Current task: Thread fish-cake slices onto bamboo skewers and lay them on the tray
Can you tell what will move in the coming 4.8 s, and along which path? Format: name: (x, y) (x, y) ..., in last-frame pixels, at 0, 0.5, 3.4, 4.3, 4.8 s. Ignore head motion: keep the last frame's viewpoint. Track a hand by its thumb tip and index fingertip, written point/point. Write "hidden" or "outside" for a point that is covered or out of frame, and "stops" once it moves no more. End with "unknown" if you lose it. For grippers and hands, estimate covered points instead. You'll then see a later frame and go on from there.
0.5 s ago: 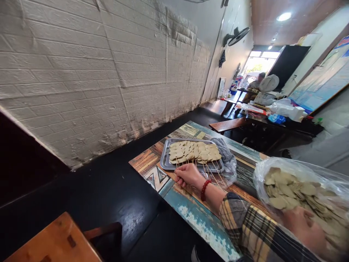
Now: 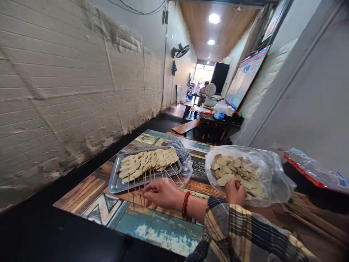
bamboo skewer: hidden hidden (271, 221) (278, 221) (276, 207)
right hand: (145, 198)/(142, 201) (265, 204)/(258, 205) (285, 229)/(272, 223) (294, 226)/(281, 221) (292, 207)/(278, 197)

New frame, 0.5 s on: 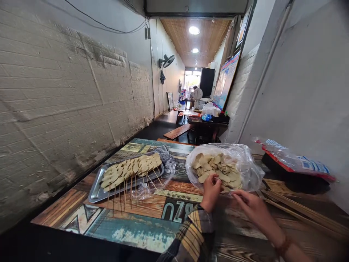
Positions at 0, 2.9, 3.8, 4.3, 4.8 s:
bamboo skewer: hidden (247, 210) (249, 209) (243, 195) (254, 201)
left hand: (220, 181)/(219, 177) (235, 205)/(234, 203) (212, 200)/(212, 209) (218, 195)/(214, 202) (227, 193)/(227, 197)
right hand: (234, 194)/(231, 196) (257, 216)/(248, 212) (265, 212)/(256, 209) (257, 194)/(247, 186) (244, 173)/(236, 171)

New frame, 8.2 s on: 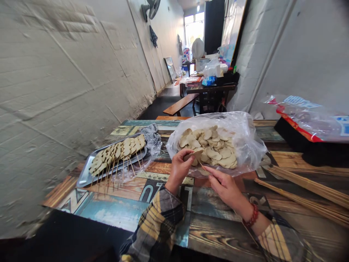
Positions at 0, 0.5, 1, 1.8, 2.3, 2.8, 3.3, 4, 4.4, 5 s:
bamboo skewer: (220, 191) (220, 190) (221, 191) (221, 190) (222, 191) (222, 190) (221, 189) (221, 190) (217, 190) (216, 182)
fish-cake slice: (197, 151) (197, 153) (199, 154) (197, 157) (198, 158) (199, 158) (199, 157) (202, 160) (197, 157) (207, 165)
left hand: (196, 156)/(195, 154) (196, 158)/(196, 155) (199, 158)/(196, 154) (196, 158)/(193, 157) (197, 160)/(195, 159) (198, 158)/(197, 158) (198, 158)/(197, 159) (201, 159)/(202, 160) (197, 155)/(197, 161) (208, 161)/(207, 168)
right hand: (209, 175)/(201, 167) (209, 175)/(201, 167) (210, 174)/(203, 166) (209, 177)/(203, 169) (209, 176)/(203, 168) (210, 175)/(204, 168) (209, 174)/(204, 170) (209, 172)/(206, 172) (207, 174)/(205, 178) (210, 171)/(210, 177)

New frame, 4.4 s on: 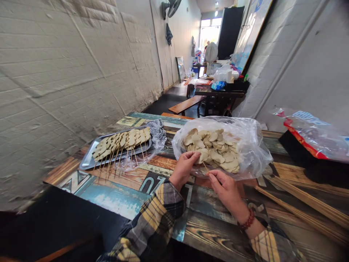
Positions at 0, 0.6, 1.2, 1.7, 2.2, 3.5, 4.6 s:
bamboo skewer: (218, 191) (217, 183) (220, 175) (218, 176) (215, 176) (210, 177) (212, 176)
fish-cake slice: (202, 156) (211, 165) (211, 164) (210, 165) (208, 167) stops
fish-cake slice: hidden hidden hidden (192, 157) (192, 148) (195, 150) (198, 153)
left hand: (202, 154)/(201, 160) (212, 161)/(210, 168) (194, 160)/(196, 158) (189, 158)/(190, 159) (195, 153)/(192, 148) (196, 153)/(192, 149) (200, 157)/(196, 153)
right hand: (210, 174)/(206, 177) (214, 171)/(212, 177) (216, 170)/(212, 175) (215, 171)/(213, 176) (213, 173)/(211, 179) (210, 176)/(207, 181) (211, 175)/(208, 179)

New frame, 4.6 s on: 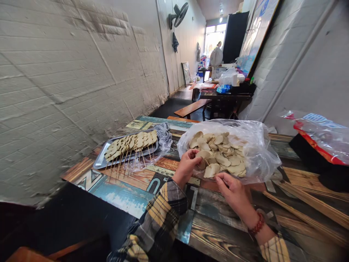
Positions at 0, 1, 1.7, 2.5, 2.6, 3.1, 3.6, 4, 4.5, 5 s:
left hand: (205, 159)/(201, 155) (204, 156)/(201, 160) (201, 154)/(199, 159) (203, 157)/(201, 161) (203, 156)/(202, 160) (202, 156)/(203, 159) (203, 158)/(204, 163) (208, 158)/(208, 160) (209, 158)/(208, 161) (209, 160)/(205, 165)

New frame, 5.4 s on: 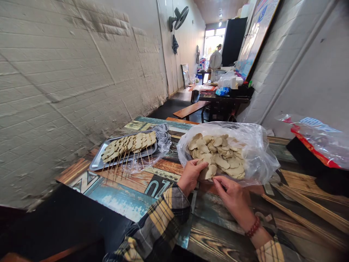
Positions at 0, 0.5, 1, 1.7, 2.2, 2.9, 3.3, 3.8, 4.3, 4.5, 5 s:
bamboo skewer: (215, 179) (216, 179) (216, 179) (228, 171) (226, 171) (237, 167) (238, 166) (234, 167) (214, 179) stops
fish-cake slice: (211, 172) (214, 173) (211, 171) (223, 165) (221, 166) (231, 162) (233, 161) (228, 161) (211, 174) stops
fish-cake slice: (206, 162) (207, 166) (206, 166) (219, 157) (215, 160) (224, 160) (228, 152) (225, 153) (204, 166) stops
fish-cake slice: hidden hidden hidden hidden hidden hidden (209, 148) (213, 150) (200, 151) stops
left hand: (211, 163)/(207, 167) (213, 164)/(209, 169) (210, 162)/(208, 167) (199, 153)/(200, 154) (199, 166)/(201, 166) (203, 162)/(205, 161) (217, 162)/(216, 158) (214, 158)/(212, 157) (195, 153)/(188, 151) stops
right hand: (215, 180)/(211, 183) (215, 178)/(213, 184) (215, 179)/(214, 187) (229, 171)/(226, 177) (227, 172)/(225, 178) (239, 166)/(234, 169) (239, 165)/(234, 168) (236, 166)/(230, 171) (216, 181)/(214, 189) stops

